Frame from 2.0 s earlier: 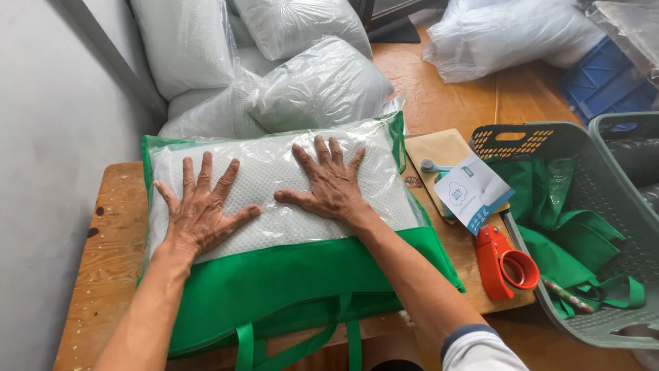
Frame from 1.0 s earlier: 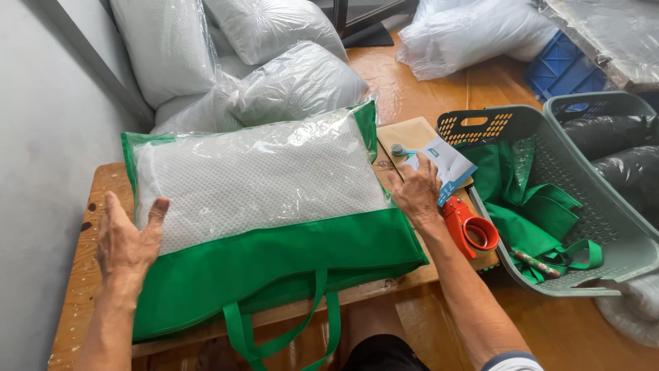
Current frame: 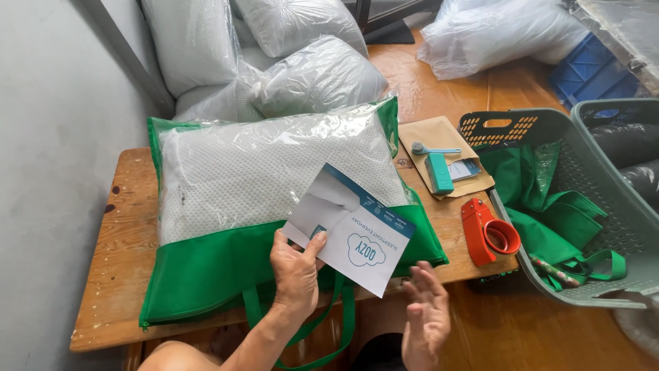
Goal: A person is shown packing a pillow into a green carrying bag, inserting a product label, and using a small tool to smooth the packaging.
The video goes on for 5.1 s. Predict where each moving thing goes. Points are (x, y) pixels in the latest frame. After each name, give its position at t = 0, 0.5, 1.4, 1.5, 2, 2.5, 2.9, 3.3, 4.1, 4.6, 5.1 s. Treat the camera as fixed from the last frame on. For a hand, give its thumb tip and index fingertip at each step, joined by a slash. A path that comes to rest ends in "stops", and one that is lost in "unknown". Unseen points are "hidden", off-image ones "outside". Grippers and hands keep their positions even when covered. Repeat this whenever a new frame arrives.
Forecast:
white and blue product label: (348, 229) (389, 248) (394, 314) (396, 302) (327, 192) (319, 180) (319, 189) (325, 181) (301, 171) (315, 194) (314, 187)
teal block-shaped smoothing tool: (439, 173) (439, 173) (439, 173) (439, 173) (436, 166) (389, 160) (320, 145) (303, 194) (336, 233) (349, 164) (330, 137)
left hand: (323, 233)/(307, 222) (353, 251)/(335, 242) (345, 278)/(331, 274) (357, 260)/(346, 280) (302, 194)/(289, 183) (294, 183)/(278, 177) (292, 197)/(275, 187) (286, 198)/(274, 189) (301, 203)/(282, 206) (277, 195)/(250, 174) (287, 193)/(258, 182)
right hand: (415, 305)/(423, 274) (441, 282)/(425, 254) (424, 315)/(419, 303) (425, 306)/(420, 294) (428, 170)/(443, 162) (393, 178)/(396, 152) (327, 159)/(317, 139) (310, 219)/(299, 191) (338, 241)/(332, 228) (353, 179)/(347, 160) (333, 149)/(327, 125)

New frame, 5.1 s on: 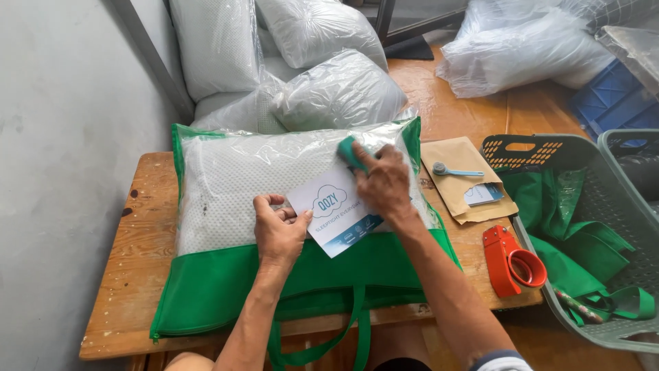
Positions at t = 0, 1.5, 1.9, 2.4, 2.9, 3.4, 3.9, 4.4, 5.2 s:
white and blue product label: (342, 209) (352, 199) (350, 201) (351, 201) (350, 194) (343, 191) (330, 202) (339, 206) (337, 202)
teal block-shaped smoothing tool: (357, 157) (449, 169) (374, 149) (406, 167) (408, 171) (381, 185) (372, 189) (375, 190) (333, 202)
left hand: (311, 212)/(282, 198) (343, 230)/(351, 229) (338, 243)/(340, 241) (335, 246)/(342, 239) (338, 246)/(348, 219) (343, 223)/(332, 202) (338, 216)/(313, 189) (327, 233)/(342, 218) (331, 250)/(338, 223)
right hand: (359, 169)/(354, 144) (435, 191)/(464, 163) (374, 161)/(373, 140) (401, 180)/(409, 158) (404, 185)/(415, 163) (380, 201)/(386, 176) (370, 203)/(377, 178) (377, 206)/(382, 179) (340, 221)/(334, 198)

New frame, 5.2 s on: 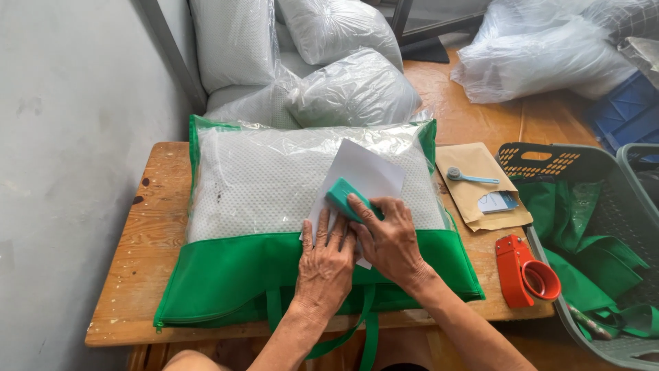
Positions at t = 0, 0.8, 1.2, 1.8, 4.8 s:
white and blue product label: (353, 202) (353, 208) (364, 225) (392, 238) (333, 185)
teal block-shaped smoothing tool: (351, 201) (431, 159) (471, 204) (474, 209) (474, 209)
left hand: (344, 250)/(353, 223) (339, 248)/(357, 226) (352, 239)/(353, 230) (356, 234)/(357, 230) outside
right hand: (356, 221)/(352, 197) (428, 168)/(440, 147) (462, 207)/(482, 191) (485, 255)/(443, 221) (398, 319)/(399, 326)

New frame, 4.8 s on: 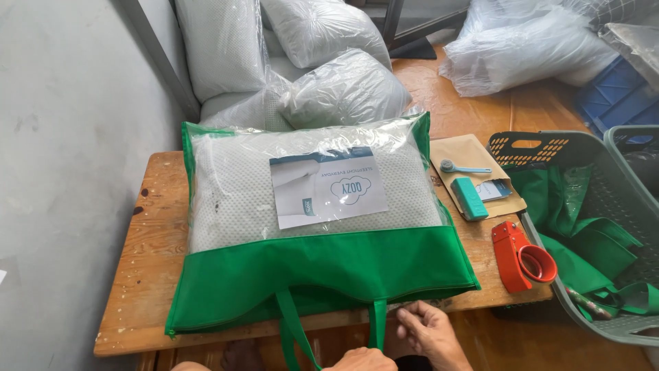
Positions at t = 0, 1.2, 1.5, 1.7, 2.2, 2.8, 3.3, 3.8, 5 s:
left hand: outside (265, 228)/(199, 200) (238, 235)/(173, 211) (194, 270)/(174, 278) (179, 317)/(180, 306) (181, 319)/(181, 313) (181, 321)/(175, 320) (174, 311)/(170, 309) (203, 291)/(191, 298)
right hand: (399, 311)/(400, 317) (320, 192)/(345, 145) (322, 201)/(353, 148) (319, 223)/(338, 190) (193, 345)/(197, 344) (203, 293)/(207, 294) (162, 343)/(185, 340) (192, 327)/(192, 344) (309, 294)/(308, 292)

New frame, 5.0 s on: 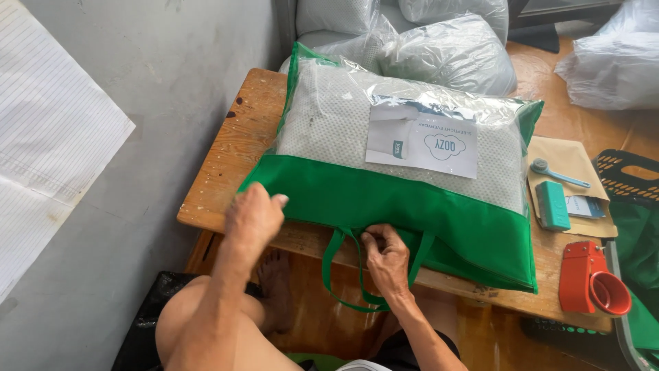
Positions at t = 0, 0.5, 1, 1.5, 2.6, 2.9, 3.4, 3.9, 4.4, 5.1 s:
green carrying bag with white pillow: (399, 172) (398, 172) (391, 171) (387, 170) (386, 172) (387, 166) (387, 167) (382, 165) (384, 167) (388, 165)
left hand: (279, 199)/(265, 203) (338, 219)/(331, 220) (327, 222)/(323, 223) (364, 221)/(342, 220) (417, 243)/(401, 264) (417, 244)/(394, 267) stops
right hand: (366, 237)/(366, 234) (351, 230)/(352, 231) (396, 247)/(396, 252) (460, 263)/(456, 263) (435, 262)/(436, 261) (440, 261)/(439, 260) (478, 269)/(478, 262) (462, 269)/(463, 274) (501, 322)/(496, 339) (489, 319)/(483, 322)

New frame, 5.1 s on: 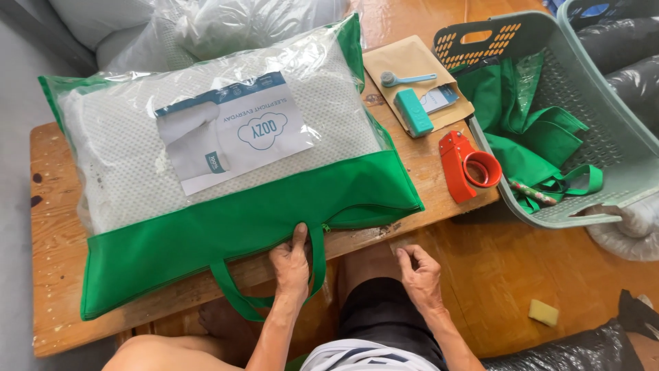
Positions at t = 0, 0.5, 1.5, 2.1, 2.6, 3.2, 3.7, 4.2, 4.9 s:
green carrying bag with white pillow: (232, 165) (233, 170) (239, 170) (240, 171) (250, 167) (253, 172) (257, 171) (260, 181) (260, 180)
white and blue product label: (234, 132) (234, 132) (234, 132) (234, 132) (245, 127) (249, 135) (254, 140) (260, 143) (264, 146)
left hand: (301, 226)/(292, 260) (302, 226)/(287, 262) (286, 236)/(288, 234) (129, 179)/(107, 194) (72, 156)/(83, 163) (101, 144)/(89, 159) (89, 147)/(111, 163) (88, 165)/(81, 176) (70, 122)/(133, 151)
right hand: (400, 252)/(397, 257) (322, 232)/(329, 235) (365, 198)/(364, 197) (369, 94)/(374, 87) (296, 31)/(317, 60) (280, 62)/(318, 73) (321, 14)/(346, 56) (297, 38)/(322, 39) (307, 57)/(333, 71)

